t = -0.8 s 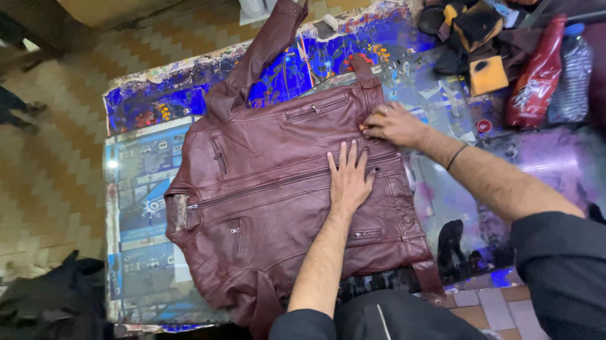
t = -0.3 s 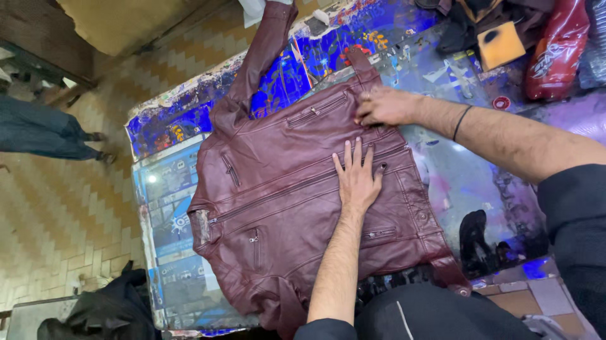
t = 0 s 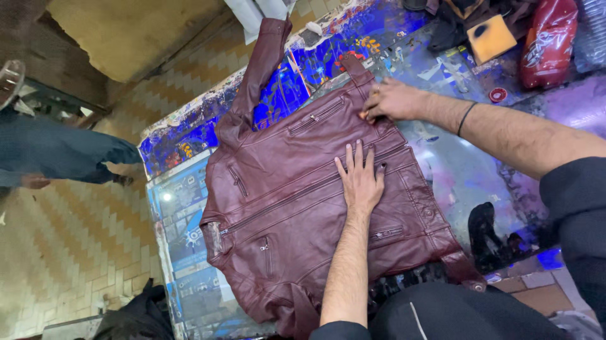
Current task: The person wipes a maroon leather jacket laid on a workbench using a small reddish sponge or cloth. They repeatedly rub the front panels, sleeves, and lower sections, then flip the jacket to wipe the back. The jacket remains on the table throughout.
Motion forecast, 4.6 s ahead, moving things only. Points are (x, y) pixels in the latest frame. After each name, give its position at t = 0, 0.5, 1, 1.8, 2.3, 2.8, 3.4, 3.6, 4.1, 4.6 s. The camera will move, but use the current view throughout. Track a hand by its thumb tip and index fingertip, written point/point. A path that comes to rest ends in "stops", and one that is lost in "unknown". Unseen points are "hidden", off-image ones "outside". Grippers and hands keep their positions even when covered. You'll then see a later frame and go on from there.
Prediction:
small reddish-orange sponge: (365, 115) (380, 105) hidden hidden hidden hidden hidden hidden (584, 157) hidden
left hand: (383, 168)/(371, 147) (384, 165)/(372, 145) (381, 162)/(369, 140) (369, 174)/(357, 149) (290, 225)/(273, 209) (296, 216)/(269, 203) (300, 222)/(282, 207) stops
right hand: (377, 125)/(361, 126) (393, 113)/(374, 107) (434, 153)/(428, 128) (405, 186)/(405, 155) (421, 190)/(420, 168) (421, 175)/(421, 143) (412, 190)/(415, 163) (415, 189)/(418, 162) (417, 197)/(422, 172) (416, 199)/(420, 172)

